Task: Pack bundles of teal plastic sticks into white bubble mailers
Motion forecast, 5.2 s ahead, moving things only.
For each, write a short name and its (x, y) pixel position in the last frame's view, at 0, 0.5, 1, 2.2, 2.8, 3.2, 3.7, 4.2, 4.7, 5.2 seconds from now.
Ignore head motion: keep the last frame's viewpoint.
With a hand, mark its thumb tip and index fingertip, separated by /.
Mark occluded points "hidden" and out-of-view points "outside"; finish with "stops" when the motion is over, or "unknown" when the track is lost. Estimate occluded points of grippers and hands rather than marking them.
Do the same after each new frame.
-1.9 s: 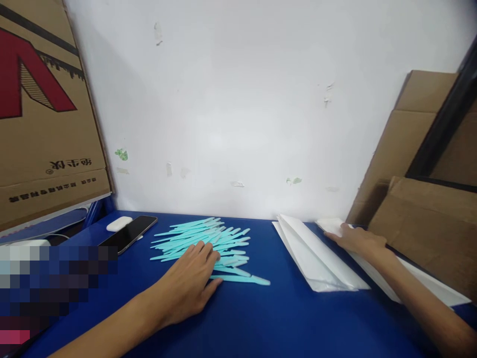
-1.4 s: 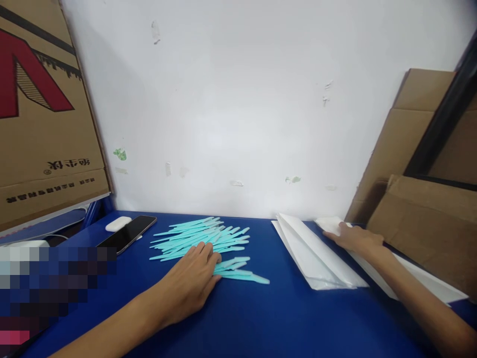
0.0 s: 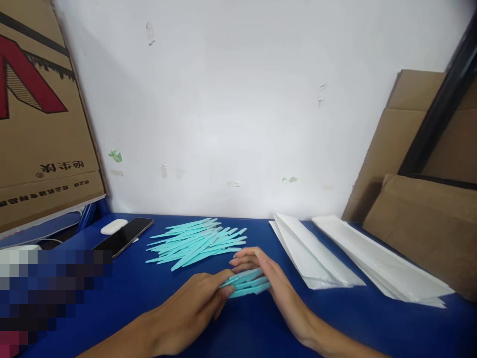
bundle of teal plastic sticks: (237, 285) (229, 268) (230, 272) (229, 282) (228, 282) (228, 278) (230, 277) (218, 261) (209, 254) (210, 260)
left hand: (236, 289)/(228, 309) (235, 272)/(238, 285) (235, 274)/(229, 294) (193, 254)/(188, 257) (211, 274)/(212, 284) (220, 272)/(219, 279) (233, 290)/(227, 292) (209, 273)/(218, 263) (202, 260)/(205, 253) (198, 267)/(205, 261)
right hand: (263, 250)/(239, 257) (247, 257)/(242, 265) (244, 264)/(240, 266) (243, 264)/(240, 271) (240, 268)/(239, 271) (242, 266)/(242, 275) (241, 269)/(238, 270) (251, 281)/(241, 254) (251, 285)/(238, 271) (253, 289)/(239, 287)

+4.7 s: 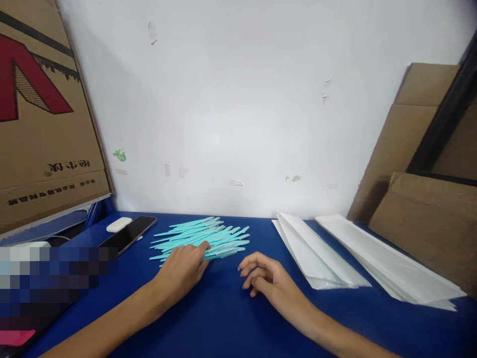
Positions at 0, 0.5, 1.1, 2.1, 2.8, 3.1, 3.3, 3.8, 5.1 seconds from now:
bundle of teal plastic sticks: (212, 253) (213, 258) (216, 260) (224, 273) (226, 284) (232, 285) (231, 288) (226, 284) (221, 287)
left hand: (205, 259)/(208, 251) (201, 265)/(207, 259) (206, 261)/(212, 260) (213, 277)/(221, 274) (210, 285)/(223, 279) (212, 293)/(231, 283) (222, 292)/(231, 284) (213, 283)/(222, 277) (217, 293)/(225, 296)
right hand: (253, 283)/(240, 270) (256, 288)/(242, 286) (252, 280)/(236, 275) (258, 256)/(254, 259) (269, 246)/(253, 235) (269, 243)/(244, 247) (261, 251)/(242, 251) (243, 254)/(228, 244) (226, 300)/(209, 267)

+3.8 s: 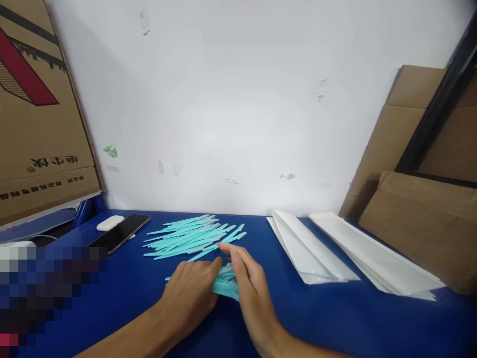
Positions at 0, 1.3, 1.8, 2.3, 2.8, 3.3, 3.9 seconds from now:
bundle of teal plastic sticks: (221, 281) (216, 284) (215, 280) (213, 276) (204, 259) (204, 256) (205, 266)
white bubble mailer: (369, 250) (369, 250) (370, 254) (372, 246) (285, 230) (266, 251) (255, 261)
left hand: (207, 281)/(217, 275) (212, 291)/(219, 293) (213, 281)/(209, 290) (210, 279)/(207, 289) (201, 262)/(205, 260) (181, 260)/(200, 245) (203, 274)/(210, 268)
right hand: (238, 251)/(223, 242) (220, 297)/(204, 265) (336, 219)/(341, 217) (341, 224)/(347, 218) (282, 243)/(269, 220) (267, 269)/(248, 246) (253, 284)/(233, 257)

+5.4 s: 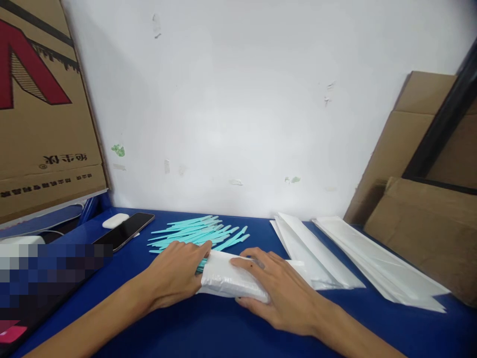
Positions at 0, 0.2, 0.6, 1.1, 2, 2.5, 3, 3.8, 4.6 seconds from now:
white bubble mailer: (250, 277) (250, 275) (250, 277) (297, 226) (219, 291) (229, 308) (229, 312) hidden (332, 254)
left hand: (196, 270)/(205, 261) (203, 256)/(204, 262) (206, 250)/(209, 258) (190, 264)/(209, 249) (214, 249)/(218, 240) (223, 245)/(225, 245) (223, 251)/(224, 258) (221, 252)/(228, 262) (226, 266)/(229, 279)
right hand: (245, 301)/(232, 264) (245, 297)/(233, 261) (241, 302)/(228, 263) (291, 233)/(307, 204) (256, 256)/(250, 244) (253, 254)/(245, 247) (271, 266)/(248, 260) unknown

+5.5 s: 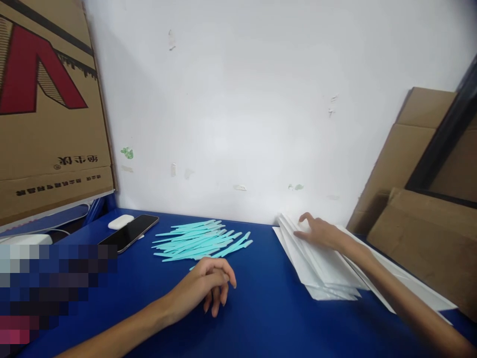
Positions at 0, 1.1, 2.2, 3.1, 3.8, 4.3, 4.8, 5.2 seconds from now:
bundle of teal plastic sticks: hidden hidden hidden hidden (212, 250) (218, 257) (226, 274) (226, 276)
left hand: (234, 276)/(236, 288) (234, 277)/(237, 291) (211, 257)/(211, 264) (205, 251)/(205, 255) (223, 258)/(213, 239) (223, 259)/(214, 251) (237, 294)/(225, 260) (234, 282)/(227, 266)
right hand: (294, 231)/(300, 224) (286, 236)/(295, 230) (259, 263)/(247, 248) (248, 283)/(240, 281) (249, 282)/(236, 274) (250, 283)/(236, 275) (245, 283)/(246, 251) (248, 274)/(247, 250)

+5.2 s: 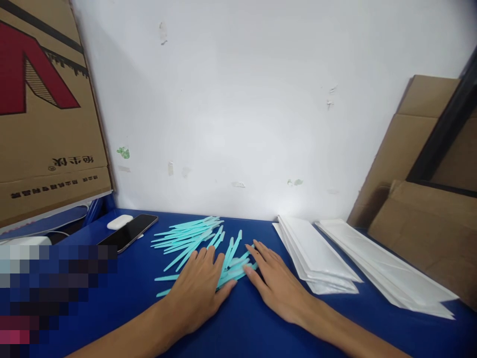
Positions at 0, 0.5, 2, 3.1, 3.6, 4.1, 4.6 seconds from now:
bundle of teal plastic sticks: (225, 272) (226, 272) (228, 272) (182, 230) (178, 234) (183, 247) (197, 273)
left hand: (234, 278)/(226, 262) (233, 278)/(228, 261) (210, 284)/(231, 263) (197, 221)/(196, 213) (202, 218)/(192, 203) (208, 227)/(204, 221) (223, 263)/(220, 248)
right hand: (247, 271)/(246, 247) (243, 271)/(234, 244) (251, 258)/(247, 243) (256, 254)/(244, 249) (254, 257)/(242, 252) (245, 272)/(236, 251) outside/(198, 289)

